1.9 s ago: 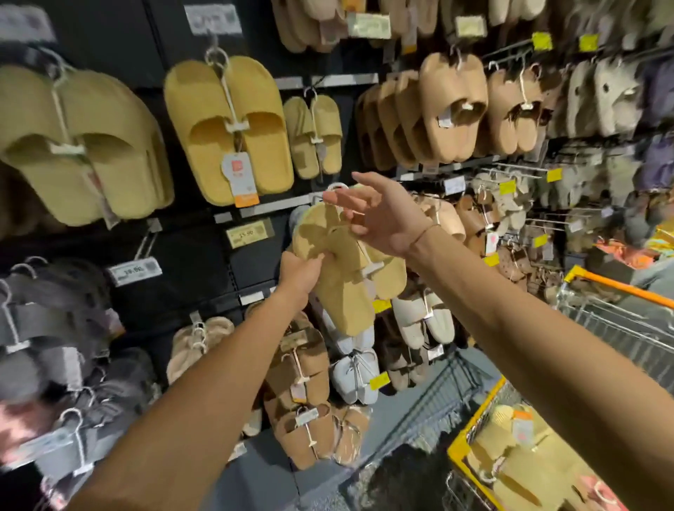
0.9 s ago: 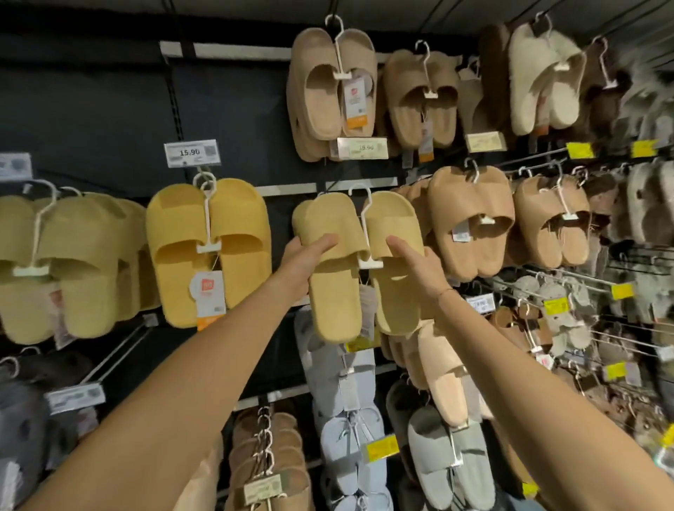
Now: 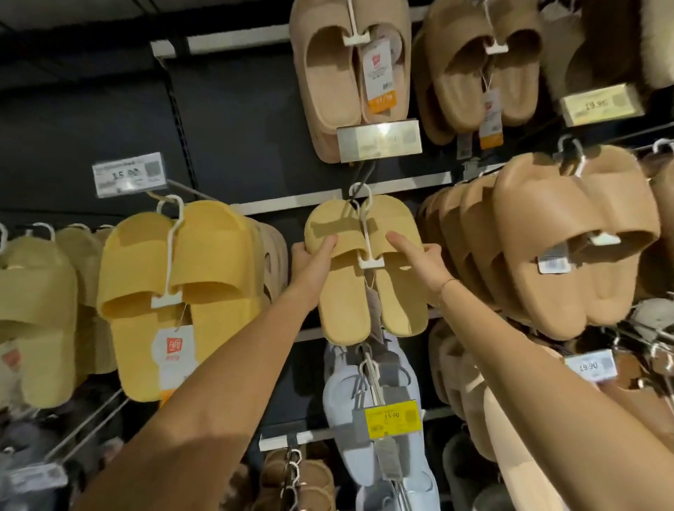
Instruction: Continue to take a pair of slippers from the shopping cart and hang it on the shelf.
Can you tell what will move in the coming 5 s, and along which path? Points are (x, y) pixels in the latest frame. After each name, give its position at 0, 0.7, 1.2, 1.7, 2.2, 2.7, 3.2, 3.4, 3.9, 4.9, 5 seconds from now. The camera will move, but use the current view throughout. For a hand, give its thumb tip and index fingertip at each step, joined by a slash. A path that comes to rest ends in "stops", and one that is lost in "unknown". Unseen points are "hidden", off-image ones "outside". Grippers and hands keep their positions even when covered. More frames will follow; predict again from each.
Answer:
pale yellow slipper pair: (368, 266) (353, 249) stops
left hand: (334, 235)/(317, 241) (363, 281)/(360, 281) (470, 424)/(467, 444) outside outside outside outside outside outside outside outside
right hand: (390, 235)/(416, 243) (368, 277)/(381, 260) (515, 440)/(511, 413) unknown

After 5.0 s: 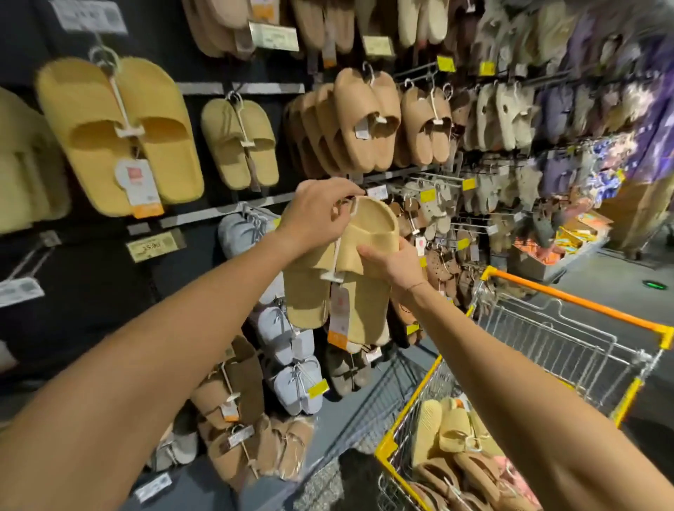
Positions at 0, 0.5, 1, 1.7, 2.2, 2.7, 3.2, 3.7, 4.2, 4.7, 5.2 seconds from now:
pale yellow slipper pair with orange tag: (340, 274) (248, 226) (270, 170) (282, 118) (261, 130) (257, 137) stops
pale yellow slipper pair: (463, 430) (463, 430) (463, 430) (463, 430) (463, 430) (463, 430) (463, 430) (463, 430) (463, 430) (463, 430) (477, 423)
left hand: (347, 209)/(360, 195) (212, 200)/(194, 194) (233, 131)/(212, 124) (248, 78)/(237, 76) (235, 116)/(219, 90) (237, 167)/(231, 133) (285, 200)/(276, 206) (359, 299)/(353, 302) (439, 363)/(430, 367) (454, 416)/(447, 418) (447, 434)/(442, 442)
right hand: (357, 250)/(369, 243) (265, 195)/(280, 184) (286, 133)/(296, 141) (301, 82)/(306, 90) (270, 108)/(290, 103) (270, 153)/(268, 125) (315, 188)/(323, 190) (394, 290)/(406, 289) (485, 381)/(496, 384) (485, 438)/(486, 445) (465, 444)/(477, 456)

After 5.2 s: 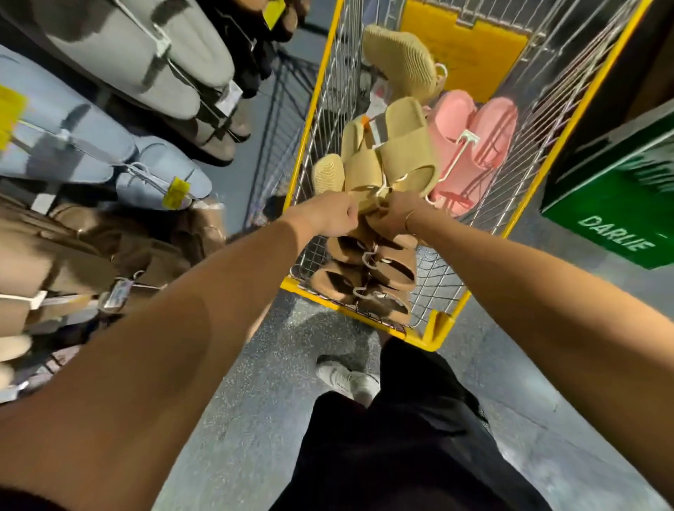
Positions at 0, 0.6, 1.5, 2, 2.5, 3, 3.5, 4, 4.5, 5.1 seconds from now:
pale yellow slipper pair: (388, 158) (367, 155) (270, 187) outside hidden hidden hidden hidden hidden hidden
left hand: (347, 216)/(343, 228) (374, 224)/(349, 192) (204, 188)/(183, 181) outside unknown
right hand: (372, 217)/(389, 223) (372, 115)/(384, 135) (310, 24)/(329, 61) outside/(50, 109) unknown

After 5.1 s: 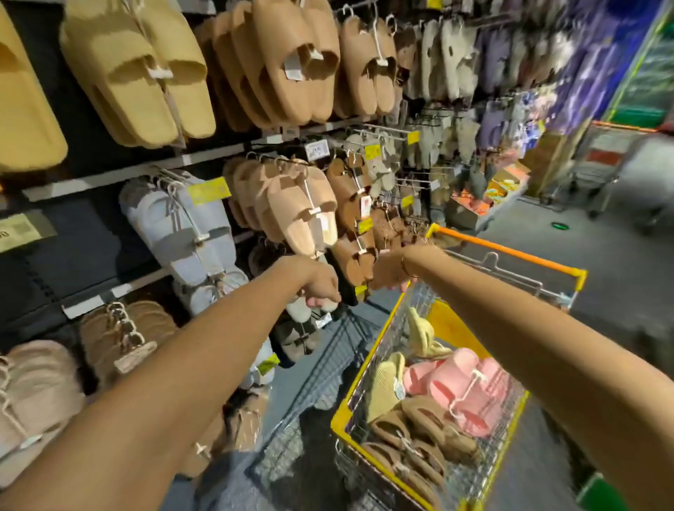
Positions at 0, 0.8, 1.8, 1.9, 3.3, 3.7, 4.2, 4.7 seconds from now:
pink slipper pair: (470, 390) (470, 390) (471, 362) (469, 362) (279, 195) (194, 123) (197, 111) (191, 73)
left hand: (335, 302)/(323, 304) (428, 359)/(417, 360) (429, 373)/(426, 382) (431, 369)/(422, 375) (255, 191)/(232, 177) (163, 60)/(132, 15) (146, 16)/(154, 26) outside
right hand: (378, 287)/(395, 292) (458, 373)/(468, 380) (460, 372)/(467, 374) (467, 356)/(474, 362) (264, 91)/(255, 101) (166, 13)/(168, 33) (184, 25)/(184, 28) (198, 8)/(198, 7)

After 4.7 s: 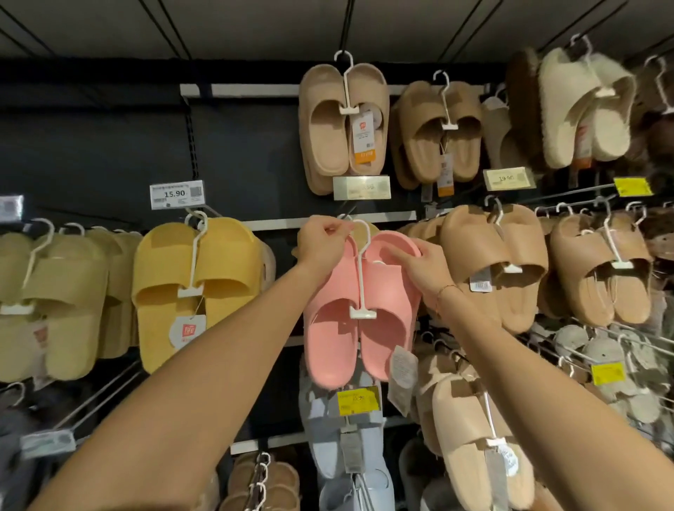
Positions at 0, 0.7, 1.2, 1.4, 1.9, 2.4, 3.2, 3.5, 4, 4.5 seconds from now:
pink slipper pair: (361, 306) (364, 270) (348, 278) (349, 277) (342, 290) stops
left hand: (353, 223)/(354, 228) (343, 210)/(344, 206) (328, 258)/(312, 232) (329, 295)/(305, 259) (330, 499)/(309, 485) outside outside outside outside outside
right hand: (386, 247)/(386, 245) (381, 215)/(383, 213) (371, 243)/(394, 225) (367, 268)/(394, 242) (423, 478)/(439, 453) outside outside outside outside outside

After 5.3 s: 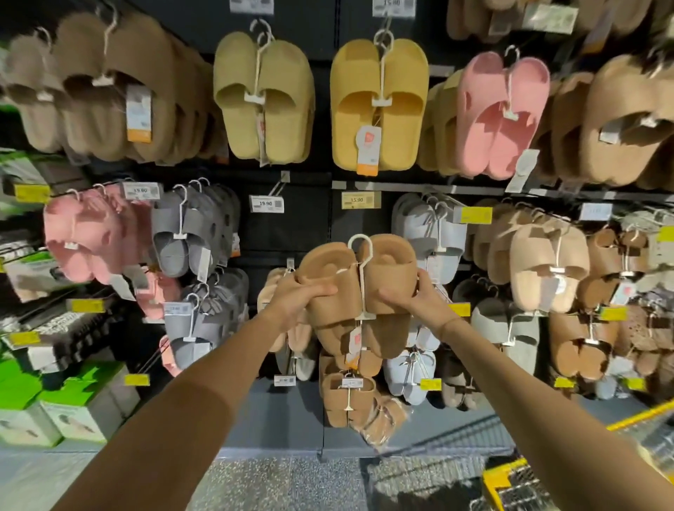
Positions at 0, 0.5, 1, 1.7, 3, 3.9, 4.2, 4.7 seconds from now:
brown slipper pair: (359, 295) (360, 294) (357, 256) (352, 253) (347, 219) (347, 219) hidden hidden
left hand: (337, 289)/(322, 276) (347, 266)/(336, 261) (341, 239)/(335, 230) (339, 226)/(328, 225) (319, 235)/(316, 241) (485, 378)/(475, 381) (596, 476)/(580, 477) outside
right hand: (380, 293)/(403, 272) (373, 270)/(399, 273) (369, 243)/(389, 237) (364, 233)/(385, 232) (366, 238)/(373, 239) (547, 409)/(556, 411) outside outside

